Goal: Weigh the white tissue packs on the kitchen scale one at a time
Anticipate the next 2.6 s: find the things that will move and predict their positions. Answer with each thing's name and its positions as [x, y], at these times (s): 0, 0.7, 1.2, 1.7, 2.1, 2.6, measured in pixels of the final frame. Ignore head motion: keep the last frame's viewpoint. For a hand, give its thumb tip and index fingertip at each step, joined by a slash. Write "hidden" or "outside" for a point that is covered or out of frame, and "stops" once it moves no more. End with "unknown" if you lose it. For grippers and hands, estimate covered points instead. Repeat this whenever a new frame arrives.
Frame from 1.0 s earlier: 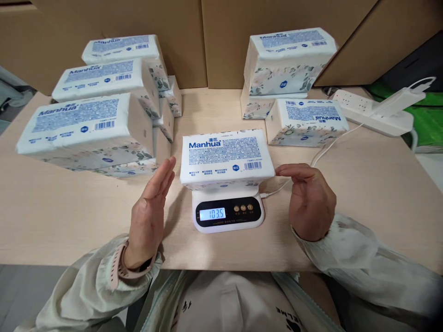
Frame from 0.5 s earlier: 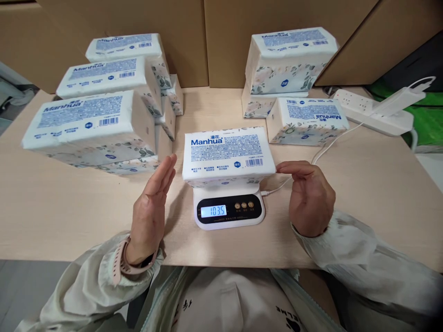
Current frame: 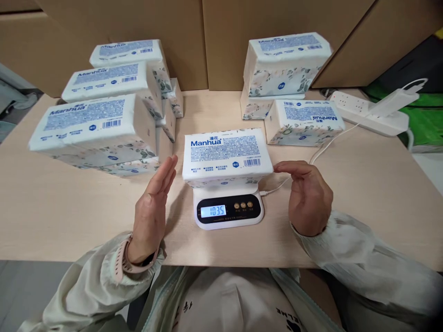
white Manhua tissue pack: [227, 156] [219, 93] [220, 110] stops
white Manhua tissue pack: [305, 122] [305, 122] [305, 122] [310, 113] [228, 156] [213, 74]
left hand: [149, 189]/[172, 158] [177, 98]/[196, 89] [218, 86]/[213, 75] unknown
right hand: [305, 173]/[278, 170] [263, 105]/[241, 90] [306, 114]/[292, 108] [357, 115]/[337, 107] [276, 164]/[264, 137] [300, 159]/[282, 150]

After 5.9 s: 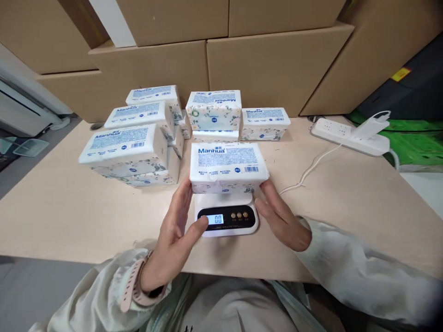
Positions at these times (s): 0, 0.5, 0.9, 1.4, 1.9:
left hand: [208, 216]/[195, 174] [172, 189]/[176, 166] [172, 190]/[177, 168] [173, 191]/[180, 170] [181, 189]/[188, 170]
right hand: [251, 200]/[250, 165] [284, 184]/[279, 162] [289, 183]/[278, 165] [284, 186]/[272, 169] [276, 190]/[264, 170]

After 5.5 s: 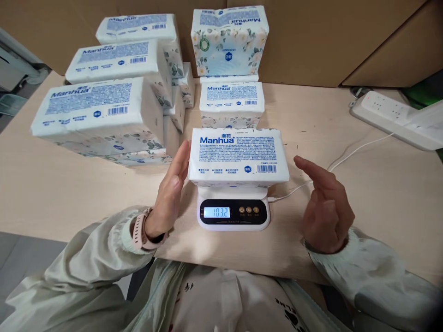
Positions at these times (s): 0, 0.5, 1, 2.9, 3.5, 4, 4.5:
white Manhua tissue pack: [98, 116] [98, 116] [98, 116] [115, 123] [228, 153] stops
left hand: [175, 178]/[189, 142] [174, 176]/[190, 141] [173, 180]/[184, 150] outside/[88, 121] [174, 167]/[195, 137] [153, 160]/[177, 140] [157, 164]/[179, 141]

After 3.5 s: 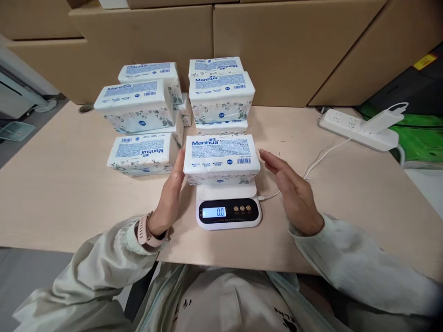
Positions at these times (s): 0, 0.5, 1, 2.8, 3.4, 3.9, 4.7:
white Manhua tissue pack: [221, 159] [222, 158] [222, 158] [286, 131] [289, 132] stops
white Manhua tissue pack: [143, 154] [143, 154] [143, 154] [143, 154] [143, 154] [148, 151] [228, 156]
left hand: [178, 169]/[193, 147] [160, 165]/[179, 150] [163, 168]/[181, 150] [260, 126]/[259, 125] [110, 125]/[120, 126] [91, 152]/[133, 153] [166, 160]/[185, 149]
right hand: [273, 173]/[263, 152] [286, 185]/[293, 157] [283, 193]/[307, 160] [298, 144]/[309, 125] [246, 158]/[232, 158] [169, 149]/[163, 150] [278, 177]/[272, 155]

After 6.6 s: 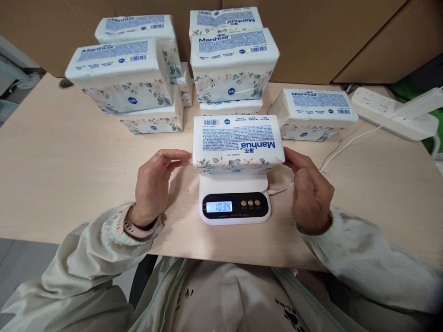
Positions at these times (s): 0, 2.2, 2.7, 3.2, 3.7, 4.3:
white Manhua tissue pack: [120, 76] [227, 137] [237, 144] stops
left hand: [158, 148]/[185, 154] [181, 188]/[182, 137] [174, 168]/[185, 144] [171, 166]/[186, 155] [171, 166]/[186, 156] [169, 162]/[185, 154]

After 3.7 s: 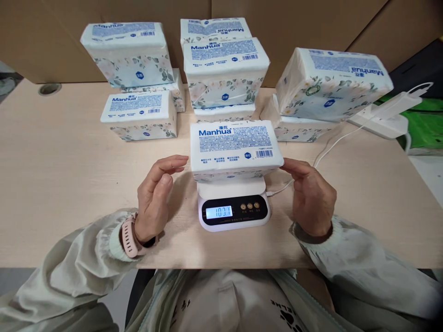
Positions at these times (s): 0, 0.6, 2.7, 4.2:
white Manhua tissue pack: [140, 115] [140, 115] [137, 120] [236, 154]
left hand: [169, 174]/[184, 162] [167, 171]/[183, 161] [64, 119]/[112, 122] [169, 169]/[184, 168]
right hand: [302, 174]/[280, 162] [295, 174]/[279, 155] [171, 126]/[166, 116] [288, 178]/[274, 161]

